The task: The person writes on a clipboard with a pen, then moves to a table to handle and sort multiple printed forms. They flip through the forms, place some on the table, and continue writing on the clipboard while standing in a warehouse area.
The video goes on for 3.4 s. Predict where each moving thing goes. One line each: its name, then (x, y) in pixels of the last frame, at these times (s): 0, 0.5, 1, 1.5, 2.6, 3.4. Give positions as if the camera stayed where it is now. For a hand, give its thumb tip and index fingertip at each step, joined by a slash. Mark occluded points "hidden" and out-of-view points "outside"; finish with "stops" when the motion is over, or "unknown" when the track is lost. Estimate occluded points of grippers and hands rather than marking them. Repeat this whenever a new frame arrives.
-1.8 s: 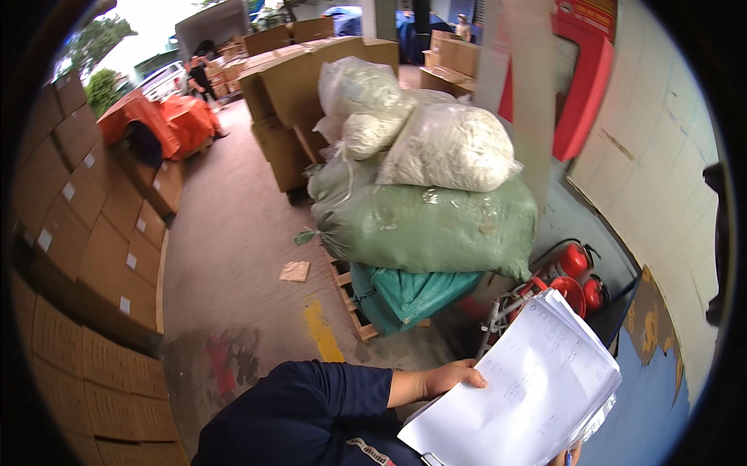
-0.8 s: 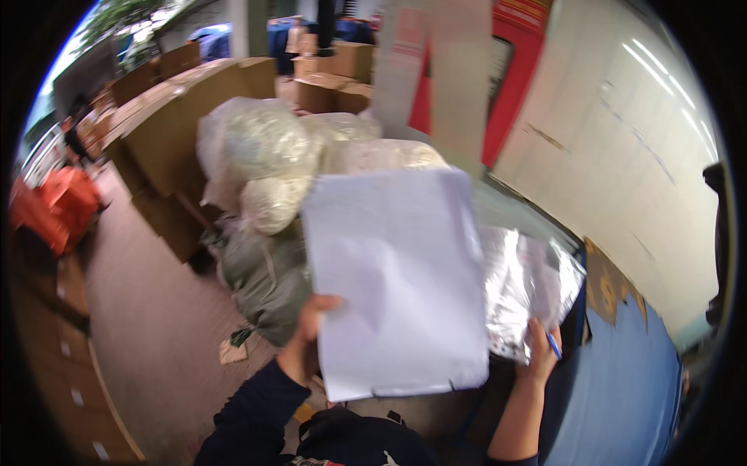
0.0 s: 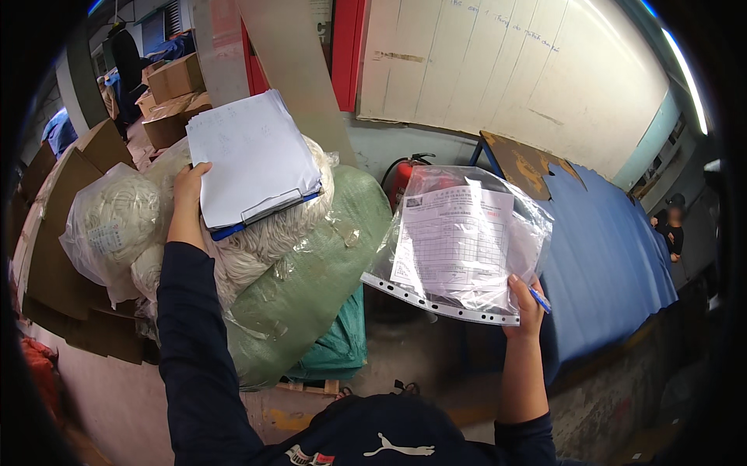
blue clipboard with white papers: (252, 161) (265, 150) (271, 140) stops
clear plastic document sleeve: (461, 245) (466, 250) (445, 296) (539, 287) (573, 310) (577, 297)
blue ballpoint pen: (538, 299) (540, 303) (517, 333) (594, 335) (601, 331) (598, 325)
white printed delivery form with logo: (451, 239) (456, 248) (427, 294) (532, 282) (567, 304) (574, 302)
pinkish form with perforated edges: (521, 250) (522, 251) (495, 296) (574, 295) (593, 326) (571, 333)
left hand: (209, 162)/(210, 163) (204, 156)/(194, 162) (389, 302)/(396, 292) (508, 292)/(512, 285) (541, 305)/(530, 300) (547, 288)/(548, 286)
right hand: (516, 279)/(512, 264) (515, 284)/(513, 267) (491, 320)/(490, 309) (590, 314)/(583, 309) (601, 322)/(601, 317) (593, 316)/(594, 312)

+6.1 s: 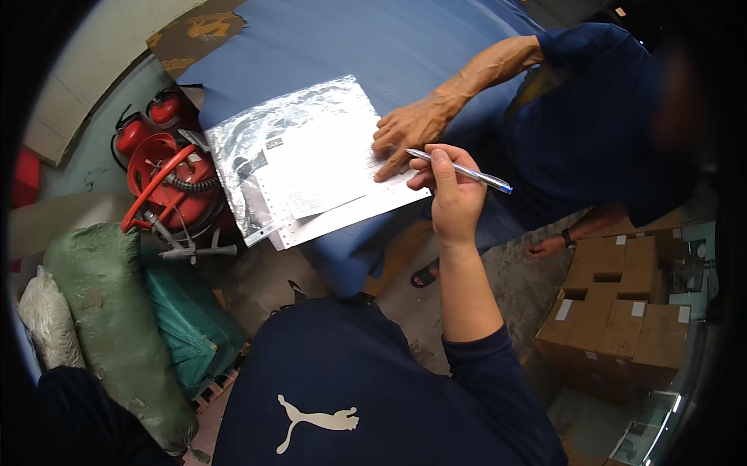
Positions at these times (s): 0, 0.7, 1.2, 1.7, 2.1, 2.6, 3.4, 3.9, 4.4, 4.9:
blue ballpoint pen: (460, 170) (457, 181) (431, 188) (386, 192) (391, 196) (393, 200) (395, 201) (398, 200) (394, 204) (392, 204)
right hand: (440, 152)/(427, 148) (430, 164)/(424, 159) (412, 169)/(409, 156) (369, 189)/(368, 168) (378, 194)/(372, 175) stops

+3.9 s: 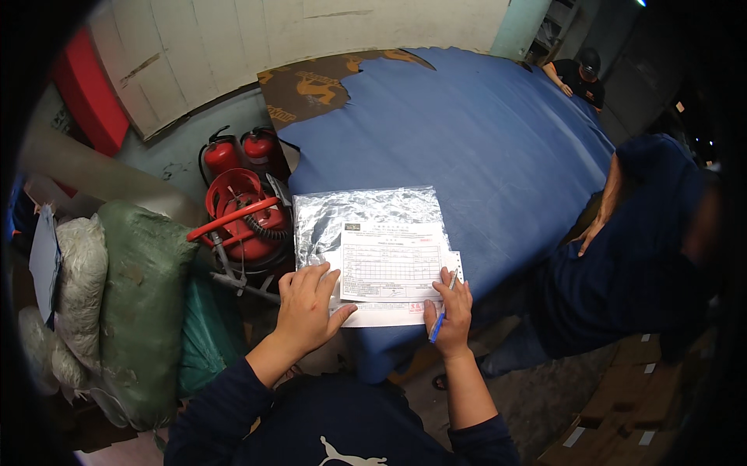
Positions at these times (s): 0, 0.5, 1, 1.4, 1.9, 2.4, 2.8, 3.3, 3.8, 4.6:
white printed delivery form with logo: (391, 262) (395, 260) (389, 260) (387, 261) (385, 264) (383, 269) (379, 270) (377, 270) (373, 272) (325, 247)
pinkish form with perforated edges: (391, 313) (391, 313) (391, 313) (391, 313) (391, 313) (391, 313) (391, 313) (391, 313) (391, 313) (394, 295)
left hand: (353, 312)/(336, 274) (359, 268)/(352, 260) (354, 270)/(362, 258) (353, 268)/(362, 257) (348, 266)/(361, 260) (348, 267)/(360, 254) (345, 271)/(356, 257) (344, 265)/(352, 259) (344, 273)/(346, 270) (287, 253)/(291, 249)

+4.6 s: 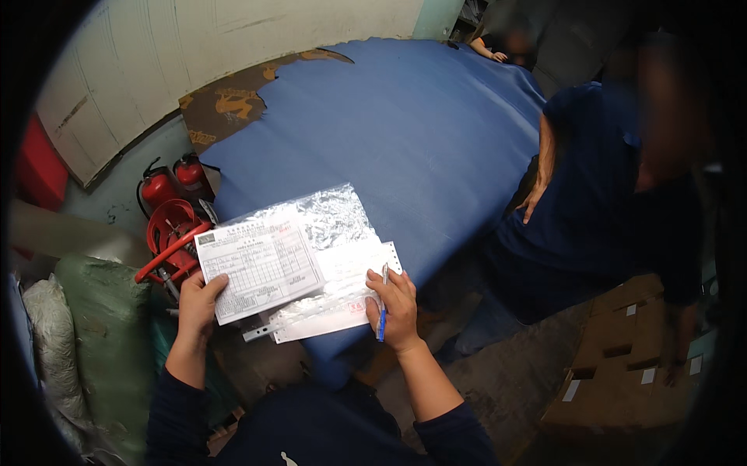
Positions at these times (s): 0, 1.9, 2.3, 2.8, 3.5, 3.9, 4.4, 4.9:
clear plastic document sleeve: (303, 256) (248, 312) (249, 308) (232, 302) (249, 260) (318, 257) (316, 255) (359, 216)
blue ballpoint pen: (383, 308) (375, 291) (373, 278) (362, 279) (429, 287) (469, 291) (397, 286) (429, 249)
white printed delivery form with logo: (259, 263) (253, 310) (251, 305) (235, 300) (251, 248) (297, 254) (304, 251) (338, 215)
pinkish form with perforated edges: (338, 297) (325, 303) (323, 302) (311, 302) (348, 298) (370, 269) (375, 254) (413, 209)
left hand: (223, 277)/(228, 273) (262, 327)/(264, 319) (270, 321)/(273, 311) (252, 321)/(254, 312) (205, 293)/(208, 261) (271, 276)/(274, 266) (267, 271)/(265, 260) (351, 290)/(344, 251)
right hand: (370, 301)/(369, 284) (353, 308)/(376, 264) (346, 290)/(383, 257) (342, 289)/(366, 260) (410, 244)/(425, 228) (461, 266)/(461, 251) (371, 275)/(369, 261) (405, 240)/(405, 229)

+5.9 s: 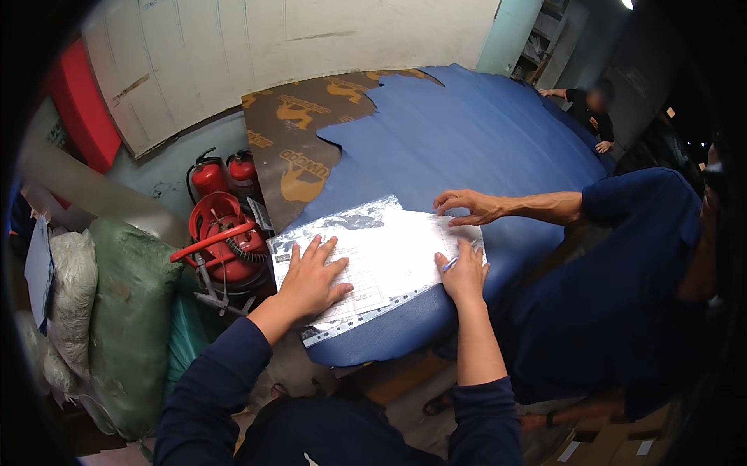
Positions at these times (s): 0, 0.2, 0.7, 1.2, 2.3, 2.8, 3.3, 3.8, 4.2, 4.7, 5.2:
clear plastic document sleeve: (356, 268) (349, 270) (340, 270) (309, 268) (295, 197) (297, 192) stops
blue ballpoint pen: (456, 259) (433, 268) (403, 265) (358, 266) (321, 221) (332, 212) (344, 203) stops
white printed delivery form with logo: (333, 280) (326, 280) (316, 271) (283, 267) (275, 184) (281, 182) stops
pinkish form with perforated edges: (430, 250) (408, 260) (379, 256) (339, 239) (306, 175) (314, 166) stops
left hand: (346, 290)/(340, 253) (334, 275)/(317, 230) (326, 263)/(313, 214) (318, 262)/(311, 230) (294, 174)/(291, 165) (294, 235)/(298, 217) (301, 250)/(305, 220) (298, 257)/(303, 220) stops
right hand: (437, 258)/(459, 244) (413, 269)/(432, 247) (386, 271)/(407, 244) (338, 275)/(357, 252) (309, 211)/(314, 202) (320, 203)/(323, 198) (323, 203)/(324, 204) stops

